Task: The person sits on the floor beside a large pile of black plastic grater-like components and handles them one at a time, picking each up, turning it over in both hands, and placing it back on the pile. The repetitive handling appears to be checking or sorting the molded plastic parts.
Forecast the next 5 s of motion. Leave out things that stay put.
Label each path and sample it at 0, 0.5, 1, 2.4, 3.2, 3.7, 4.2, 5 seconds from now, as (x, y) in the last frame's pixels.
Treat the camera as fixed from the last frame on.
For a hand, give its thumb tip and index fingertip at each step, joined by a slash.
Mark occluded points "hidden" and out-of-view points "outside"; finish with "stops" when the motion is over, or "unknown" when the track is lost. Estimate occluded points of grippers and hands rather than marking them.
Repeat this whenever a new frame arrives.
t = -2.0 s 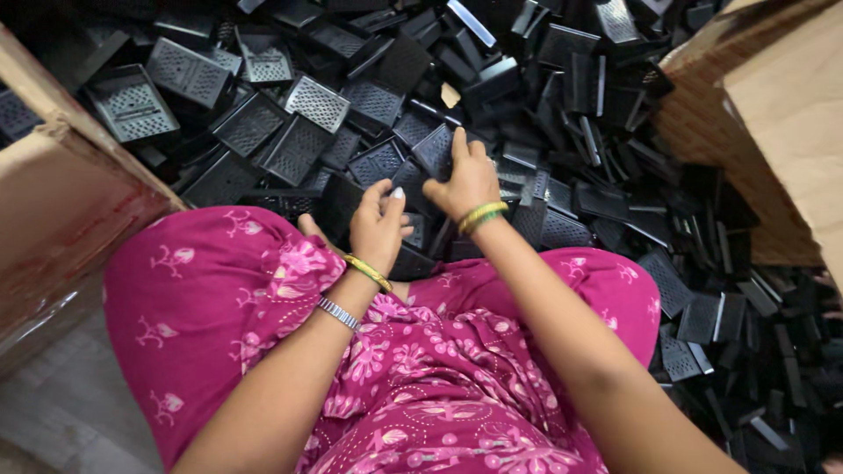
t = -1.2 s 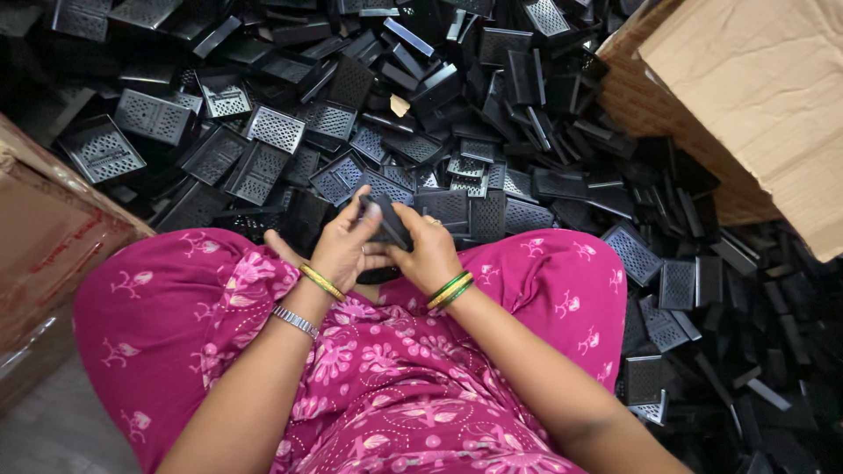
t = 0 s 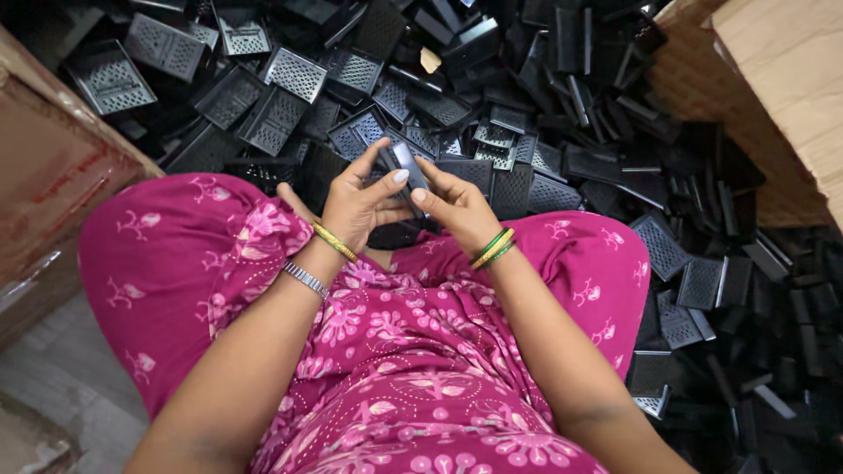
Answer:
black plastic grater case: (406, 172) (409, 168) (399, 168) (403, 168) (398, 182) (491, 133) hidden hidden
left hand: (397, 177)/(388, 143) (397, 174)/(386, 141) (394, 174)/(382, 143) (386, 171)/(374, 139) (392, 180)/(380, 153) (385, 172)/(388, 155) (358, 156)/(356, 149) (387, 175)/(393, 175)
right hand: (419, 195)/(416, 158) (422, 189)/(416, 159) (413, 192)/(407, 162) (423, 192)/(417, 162) (408, 209)/(404, 165) (529, 153)/(527, 135) unknown

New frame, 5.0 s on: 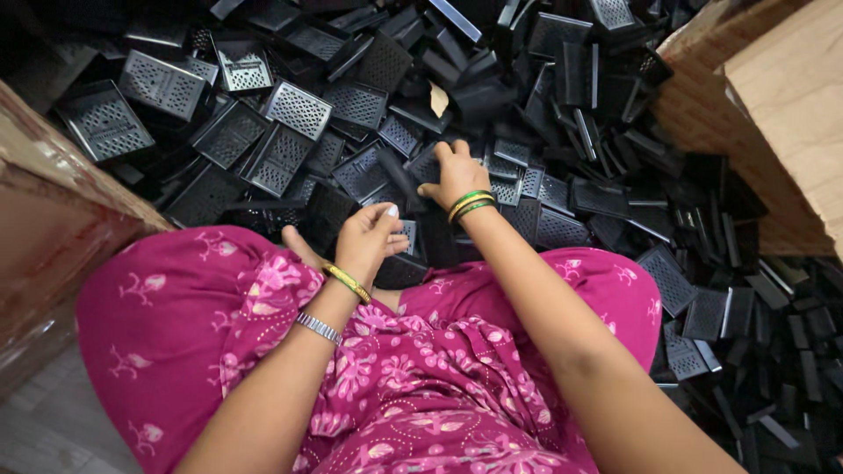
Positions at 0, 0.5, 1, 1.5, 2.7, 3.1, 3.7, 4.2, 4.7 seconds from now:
black plastic cover: (427, 165) (363, 208) (384, 209) (398, 208) (441, 229) hidden hidden hidden hidden
black plastic grater piece: hidden hidden (449, 146) (417, 199) (448, 225) hidden hidden hidden hidden
black plastic cover: hidden hidden hidden hidden hidden hidden (412, 184) (382, 212) (418, 229)
black plastic grater piece: hidden hidden hidden hidden hidden hidden hidden (469, 110) (455, 224)
left hand: (391, 210)/(396, 208) (348, 186)/(361, 173) (369, 189)/(370, 167) (400, 204)/(394, 167) (403, 213)/(411, 203) (381, 190)/(387, 186) (405, 207)/(399, 187) (347, 183)/(375, 171) (405, 206)/(420, 190)
right hand: (423, 190)/(436, 159) (432, 132)/(436, 110) (459, 171)/(464, 170) (431, 218)/(428, 204) (482, 233)/(471, 216) outside (434, 209)/(442, 204) (450, 139)/(464, 118) (466, 181)/(454, 186)

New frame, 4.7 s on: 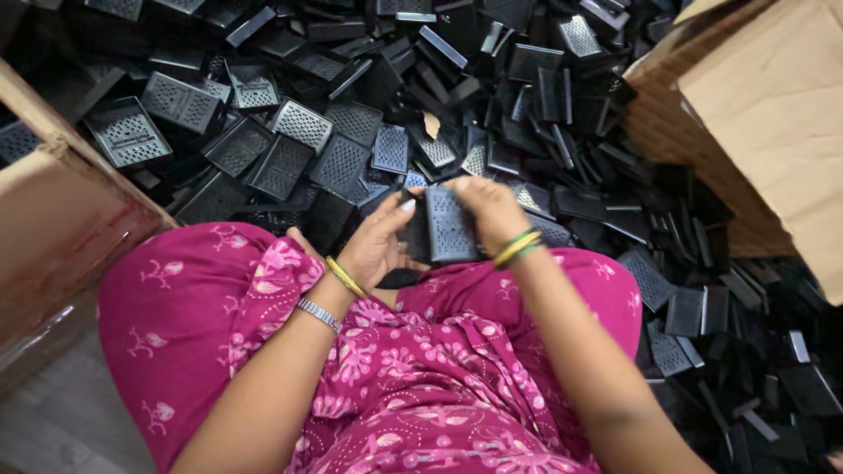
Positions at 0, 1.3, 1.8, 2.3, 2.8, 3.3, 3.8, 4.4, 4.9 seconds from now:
black plastic cover: (416, 228) (398, 213) (402, 222) (430, 256) (438, 271) hidden hidden hidden hidden
black plastic grater piece: (450, 224) (413, 207) (409, 217) (435, 255) (442, 268) hidden hidden hidden hidden
black plastic cover: hidden hidden hidden hidden hidden hidden hidden (416, 200) (335, 198)
left hand: (403, 206)/(417, 192) (398, 202)/(390, 180) (407, 217)/(394, 189) (413, 234)/(418, 223) (420, 250)/(430, 238) (374, 196)/(379, 196) (360, 190)/(362, 187) (411, 217)/(419, 220) (293, 176)/(313, 160)
right hand: (460, 183)/(449, 189) (432, 226)/(422, 206) (424, 234)/(414, 213) (449, 241)/(429, 234) (452, 257)/(437, 245) unknown

